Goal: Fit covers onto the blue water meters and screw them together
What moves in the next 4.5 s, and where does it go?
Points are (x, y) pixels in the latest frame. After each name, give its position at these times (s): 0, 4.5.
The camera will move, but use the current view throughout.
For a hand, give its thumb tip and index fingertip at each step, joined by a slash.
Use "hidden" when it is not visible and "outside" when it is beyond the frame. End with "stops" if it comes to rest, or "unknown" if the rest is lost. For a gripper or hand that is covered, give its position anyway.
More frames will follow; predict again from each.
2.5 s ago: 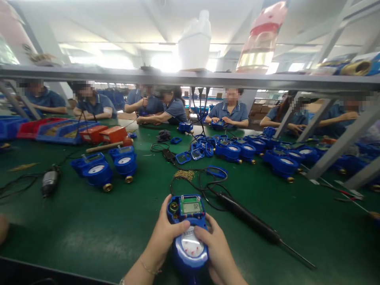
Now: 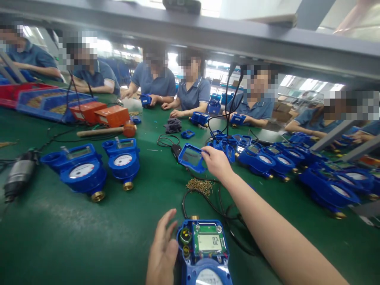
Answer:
blue water meter with brass fittings: (204, 260) (204, 277)
blue meter cover with display window: (192, 158) (199, 236)
left hand: (170, 234)/(171, 213) (202, 268)/(176, 230)
right hand: (200, 154)/(200, 152) (211, 254)/(196, 212)

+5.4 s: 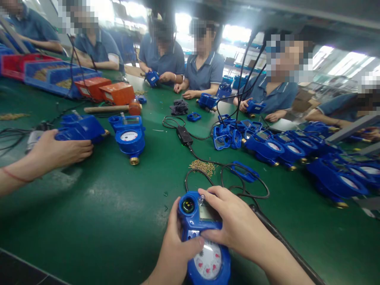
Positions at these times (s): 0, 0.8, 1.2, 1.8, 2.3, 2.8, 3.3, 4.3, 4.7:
blue water meter with brass fittings: (204, 244) (204, 243) (206, 244) (206, 243) (205, 243) (206, 242) (208, 245) (217, 257) (212, 237)
blue meter cover with display window: (200, 210) (201, 208) (204, 211) (203, 210) (202, 211) (202, 211) (207, 215) outside (216, 242)
left hand: (204, 234)/(182, 200) (200, 211)/(191, 196) (203, 215)/(191, 198) (204, 214)/(192, 198) (202, 215)/(191, 197) (202, 215)/(191, 195) (205, 219)/(191, 193) (189, 255)/(185, 226) (209, 245)/(191, 201)
right hand: (206, 230)/(197, 191) (200, 225)/(199, 188) (211, 189)/(203, 203) (211, 190)/(207, 201) (214, 187)/(207, 200) (211, 188)/(207, 198) (216, 188)/(210, 197) (282, 257)/(236, 230) (257, 202)/(220, 189)

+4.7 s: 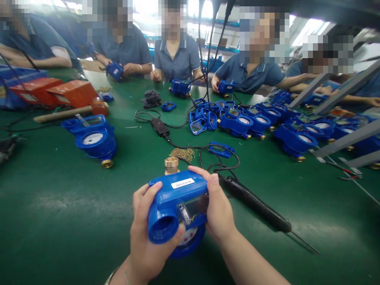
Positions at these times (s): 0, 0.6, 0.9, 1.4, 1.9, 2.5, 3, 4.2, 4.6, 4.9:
blue water meter with brass fittings: (180, 211) (168, 189) (166, 195) (180, 200) (177, 211) (171, 220) (165, 223) (157, 202) (155, 226) (155, 221)
blue meter cover with display window: (183, 214) (166, 167) (163, 171) (188, 229) (178, 246) hidden hidden hidden hidden hidden
small bunch of brass screws: hidden hidden hidden hidden hidden hidden hidden (186, 148) (188, 160) (185, 201)
left hand: (179, 218)/(157, 185) (166, 172)/(163, 161) (163, 174)/(164, 166) (174, 217)/(164, 185) (151, 210)/(160, 203) (169, 221)/(173, 212) (161, 224)/(166, 221) (150, 205)/(155, 211) (148, 217)/(150, 225) (145, 219)/(151, 219)
right hand: (214, 169)/(188, 168) (185, 147)/(172, 161) (182, 156)/(172, 166) (195, 210)/(192, 169) unknown

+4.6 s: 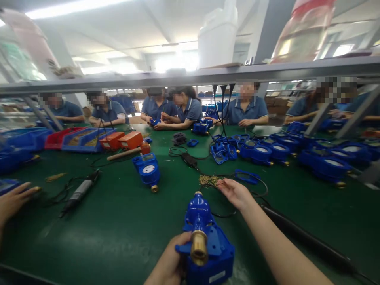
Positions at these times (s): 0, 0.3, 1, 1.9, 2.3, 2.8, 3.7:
blue water meter with brass fittings: (203, 239) (203, 233) (203, 227) (203, 223) (202, 223) (207, 220) (207, 220)
small bunch of brass screws: (220, 184) (225, 217) (227, 209) (231, 219) (227, 226) (236, 224) (223, 243)
left hand: (196, 230)/(199, 238) (196, 229)/(198, 233) (196, 224)/(198, 227) (195, 219)/(197, 224) (196, 218)/(200, 221) (200, 216)/(202, 220) (203, 214)/(206, 221)
right hand: (221, 175)/(218, 178) (220, 224)/(223, 221) (223, 212)/(222, 211) (228, 218)/(235, 223) (227, 225)/(231, 236) (236, 213)/(236, 216) (219, 237)/(223, 247)

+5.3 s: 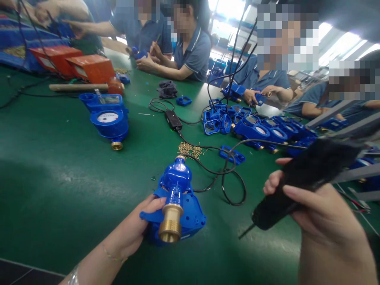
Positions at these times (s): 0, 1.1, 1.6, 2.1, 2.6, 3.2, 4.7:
blue water meter with brass fittings: (176, 203) hidden hidden hidden (181, 207) (184, 208) (175, 202)
black electric screwdriver: (303, 182) (244, 151) (257, 149) (272, 148) (341, 180) (272, 176) (213, 180)
right hand: (275, 183)/(275, 164) (218, 152)/(228, 143) unknown

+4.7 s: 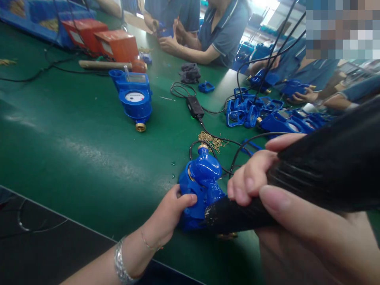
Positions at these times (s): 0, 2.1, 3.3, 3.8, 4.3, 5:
blue water meter with brass fittings: (201, 190) (212, 206) (219, 204) (219, 204) (213, 205) (217, 203)
black electric screwdriver: (303, 174) hidden hidden hidden (333, 152) hidden
left hand: (200, 195)/(197, 185) (199, 190)/(192, 181) (200, 182)/(198, 185) (201, 192)/(197, 200) (205, 195)/(195, 178) (213, 209)/(206, 186)

